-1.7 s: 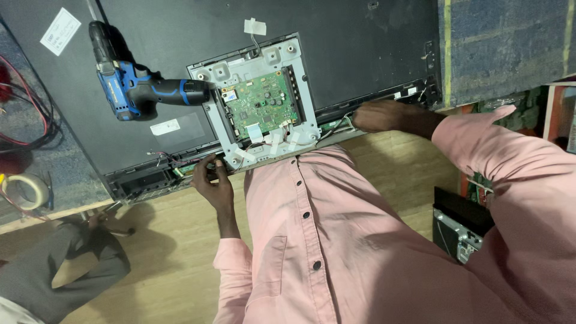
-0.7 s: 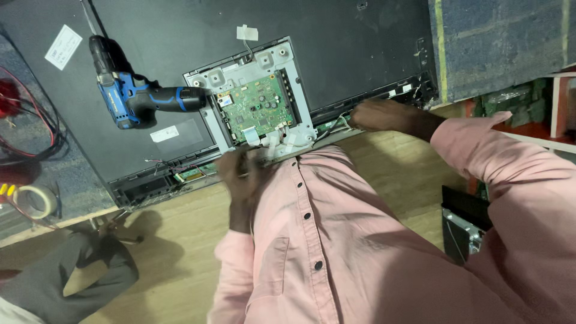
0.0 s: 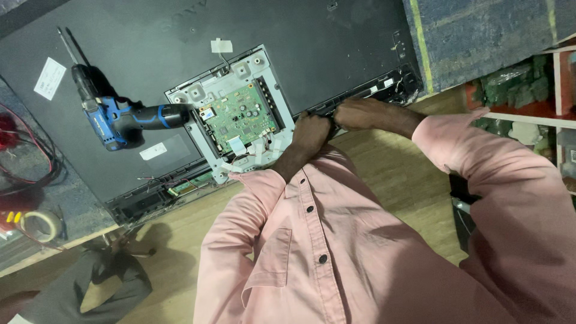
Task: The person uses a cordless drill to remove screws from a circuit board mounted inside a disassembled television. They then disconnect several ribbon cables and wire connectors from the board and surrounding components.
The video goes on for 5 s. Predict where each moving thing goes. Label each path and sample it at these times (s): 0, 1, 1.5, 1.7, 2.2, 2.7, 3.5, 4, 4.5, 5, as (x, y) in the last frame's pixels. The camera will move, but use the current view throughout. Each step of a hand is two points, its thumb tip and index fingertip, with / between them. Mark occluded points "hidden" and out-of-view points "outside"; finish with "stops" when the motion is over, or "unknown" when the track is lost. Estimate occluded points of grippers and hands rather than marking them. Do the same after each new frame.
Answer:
left hand: (325, 130)/(323, 134) (324, 128)/(325, 132) (324, 127)/(324, 132) (324, 128)/(324, 132) (326, 126)/(325, 131) (323, 130)/(322, 136) (329, 135)/(324, 136) (327, 136)/(325, 136) (317, 146)/(317, 135) (322, 125)/(316, 129)
right hand: (351, 120)/(355, 124) (354, 120)/(357, 122) (353, 123)/(357, 126) (352, 122)/(355, 125) (347, 123)/(349, 124) (343, 125)/(341, 123) (342, 119)/(333, 114) (335, 130)/(331, 121) (342, 123)/(337, 112) (343, 122)/(339, 112)

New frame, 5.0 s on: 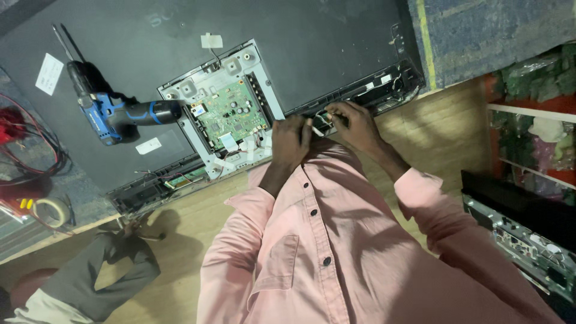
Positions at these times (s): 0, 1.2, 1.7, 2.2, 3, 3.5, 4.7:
thin white wire harness: (320, 121) (296, 116) (291, 114) (286, 111) (290, 116) (304, 114) (332, 110)
left hand: (309, 121)/(305, 125) (291, 125)/(283, 116) (286, 116)/(279, 111) (281, 119)/(275, 113) (281, 123)/(276, 115) (278, 124)/(274, 122) (310, 117)/(309, 114)
right hand: (332, 117)/(329, 107) (302, 96)/(299, 88) (298, 88)/(297, 81) (298, 87)/(297, 81) (302, 95)/(299, 89) (322, 80)/(320, 75) (353, 110)/(350, 106)

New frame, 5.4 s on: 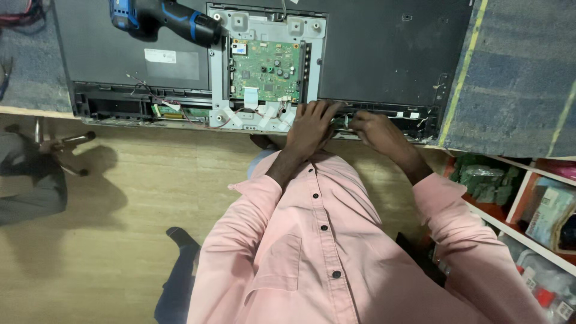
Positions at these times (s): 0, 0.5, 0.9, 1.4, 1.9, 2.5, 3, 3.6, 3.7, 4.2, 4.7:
thin white wire harness: (346, 119) (349, 119) (352, 119) (352, 119) (355, 100) (350, 113) (336, 115) (343, 115) (344, 114) (338, 116) (332, 106)
left hand: (333, 129)/(339, 101) (332, 131)/(340, 102) (331, 132)/(341, 102) (329, 131)/(339, 102) (330, 125)/(334, 98) (320, 118)/(329, 94) (325, 130)/(329, 117) (344, 137)/(350, 122) (344, 129)/(350, 119) (343, 125)/(350, 115) (350, 93)/(345, 92)
right hand: (357, 131)/(349, 126) (353, 133)/(351, 128) (354, 133)/(352, 127) (357, 130)/(355, 124) (369, 101)/(374, 95) (372, 119)/(373, 103) (413, 128)/(403, 116) (449, 120)/(440, 110) (445, 121)/(436, 113) (394, 129)/(396, 120) (386, 134)/(387, 125)

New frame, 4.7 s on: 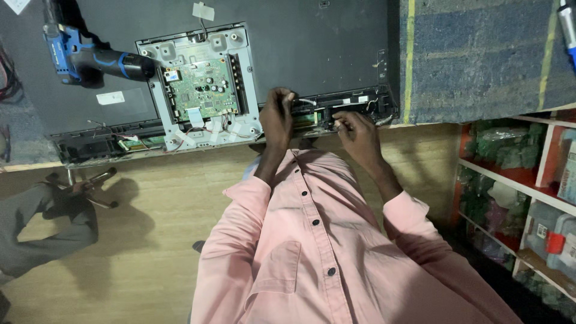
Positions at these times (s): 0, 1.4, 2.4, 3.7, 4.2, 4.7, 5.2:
opened black Sony television: (195, 38) (195, 38) (202, 24) (154, 47) (143, 43) (123, 37) (102, 37)
thin white wire harness: (304, 101) (312, 100) (278, 105) stops
left hand: (289, 92)/(286, 91) (303, 100)/(300, 90) (304, 113)/(301, 111) (203, 144)/(193, 133) (86, 165)/(90, 165) (86, 163)/(81, 159) (88, 162)/(83, 159)
right hand: (337, 124)/(336, 115) (358, 114)/(363, 103) (418, 99)/(423, 81) (253, 140)/(251, 116) (161, 169)/(149, 150) (122, 169)/(110, 155) (127, 171)/(118, 140)

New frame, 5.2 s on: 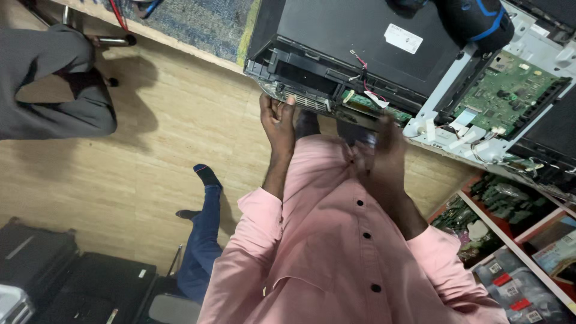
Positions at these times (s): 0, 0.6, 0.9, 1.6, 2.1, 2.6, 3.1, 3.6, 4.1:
opened black Sony television: (544, 22) (564, 42) (567, 45) (545, 56) (540, 66) outside (554, 46) (552, 45) outside
left hand: (292, 100)/(280, 88) (290, 99)/(278, 85) (290, 97)/(281, 92) (288, 95)/(279, 86) (291, 98)/(280, 85) (357, 120)/(357, 109) (404, 143)/(395, 131) (402, 148)/(393, 131) (409, 142)/(395, 132)
right hand: (356, 150)/(385, 117) (356, 161)/(366, 134) (357, 154)/(379, 133) (365, 157)/(377, 138) (375, 160)/(386, 141) (519, 182)/(534, 174) (499, 175)/(495, 180) (475, 169)/(479, 172) (553, 127)/outside

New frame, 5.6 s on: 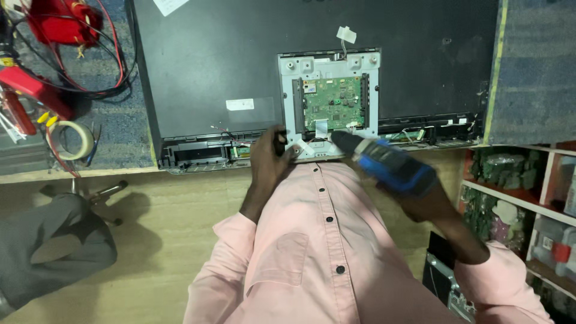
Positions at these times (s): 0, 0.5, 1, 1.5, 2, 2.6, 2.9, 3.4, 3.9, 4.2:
blue and black cordless drill: (392, 167) (355, 178) (347, 167) (329, 157) (333, 155) (439, 158) (455, 174) (452, 174) stops
left hand: (295, 147)/(283, 129) (303, 148)/(274, 122) (301, 149)/(279, 123) (292, 146)/(291, 136) (292, 145)/(292, 138) (306, 136)/(313, 130) (367, 155)/(363, 131) (390, 147)/(374, 103) stops
right hand: (379, 186)/(379, 161) (354, 194)/(367, 184) (363, 182)/(363, 175) (346, 170)/(357, 160) (341, 170)/(354, 158) (414, 180)/(422, 157) (435, 194)/(444, 173) (433, 192)/(443, 185) stops

